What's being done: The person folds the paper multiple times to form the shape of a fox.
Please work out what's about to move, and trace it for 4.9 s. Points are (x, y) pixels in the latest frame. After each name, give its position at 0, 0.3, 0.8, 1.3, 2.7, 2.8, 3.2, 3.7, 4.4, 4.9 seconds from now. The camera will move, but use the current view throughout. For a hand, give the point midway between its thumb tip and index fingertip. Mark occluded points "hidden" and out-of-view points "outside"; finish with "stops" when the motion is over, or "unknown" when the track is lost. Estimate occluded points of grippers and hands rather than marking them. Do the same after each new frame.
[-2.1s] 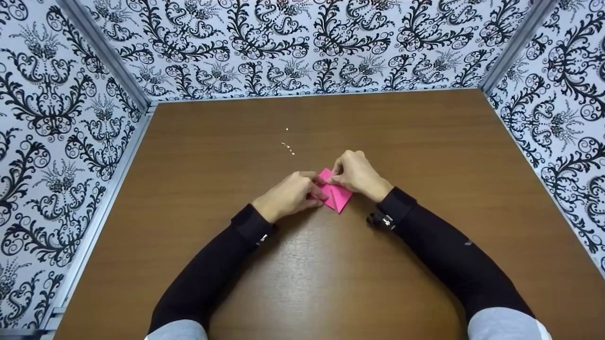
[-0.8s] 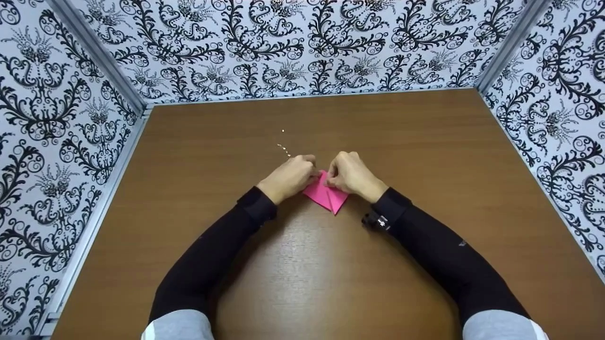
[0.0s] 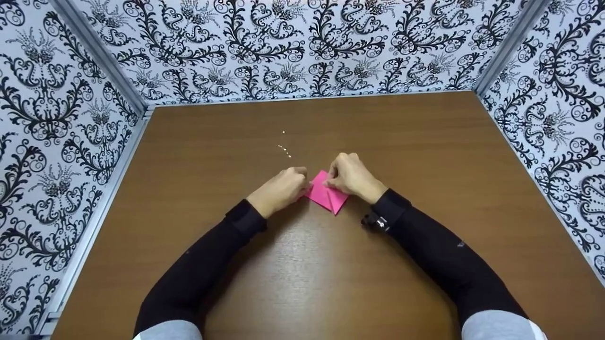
pink folded origami paper: (327, 193) (328, 193) (327, 193) (327, 193) (327, 192) (326, 192) (326, 191) (326, 191) (326, 189) (328, 171)
left hand: (311, 192) (305, 198) (300, 204) (303, 202) (330, 217) (330, 217) (329, 218) (330, 218) (329, 219) (322, 203)
right hand: (328, 186) (329, 185) (328, 186) (328, 186) (328, 185) (328, 184) (326, 175) (325, 174) (324, 171) (329, 151)

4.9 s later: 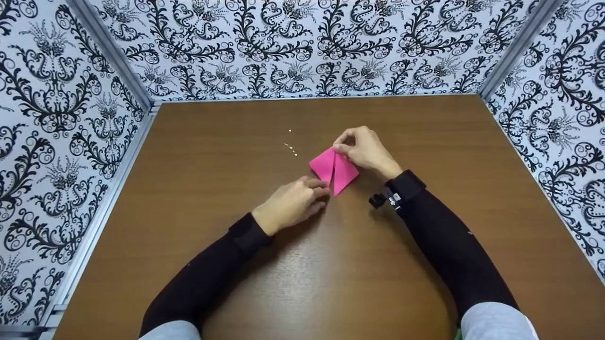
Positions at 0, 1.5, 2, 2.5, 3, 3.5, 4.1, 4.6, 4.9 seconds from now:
pink folded origami paper: (335, 170) (327, 148) (329, 165) (325, 175) stops
left hand: (329, 201) (304, 171) (299, 168) (300, 171) (302, 171) (317, 184) (317, 193) (315, 197) (316, 199)
right hand: (336, 150) (334, 150) (334, 179) (330, 197) (331, 195) (338, 177) (336, 175) (333, 181) (330, 189)

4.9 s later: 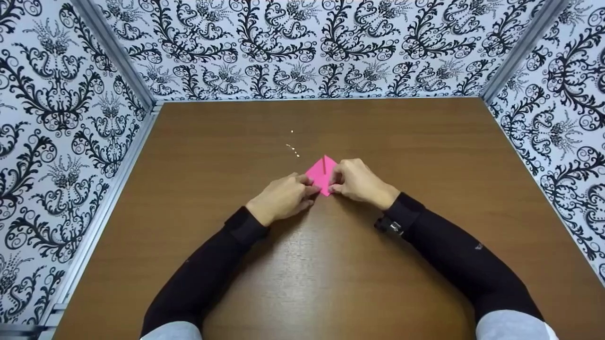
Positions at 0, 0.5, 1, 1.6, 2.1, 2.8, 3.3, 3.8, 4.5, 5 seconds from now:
left hand: (318, 200) (318, 202) (318, 201) (319, 200) (319, 200) (320, 201) (319, 196) (328, 191) (324, 190) (307, 180)
right hand: (332, 190) (329, 194) (333, 190) (347, 173) (350, 170) (334, 183) stops

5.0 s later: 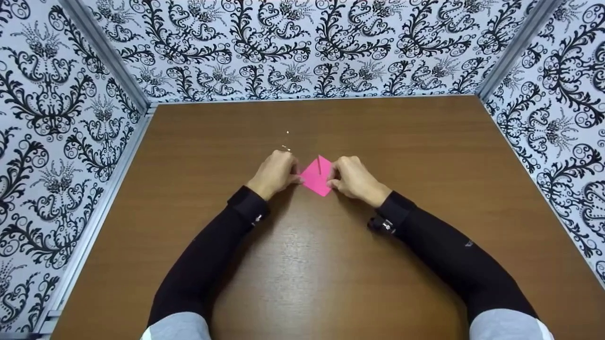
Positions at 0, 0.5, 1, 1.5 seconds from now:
left hand: (303, 182) (295, 177) (289, 171) (283, 168)
right hand: (330, 186) (330, 186) (329, 185) (338, 176)

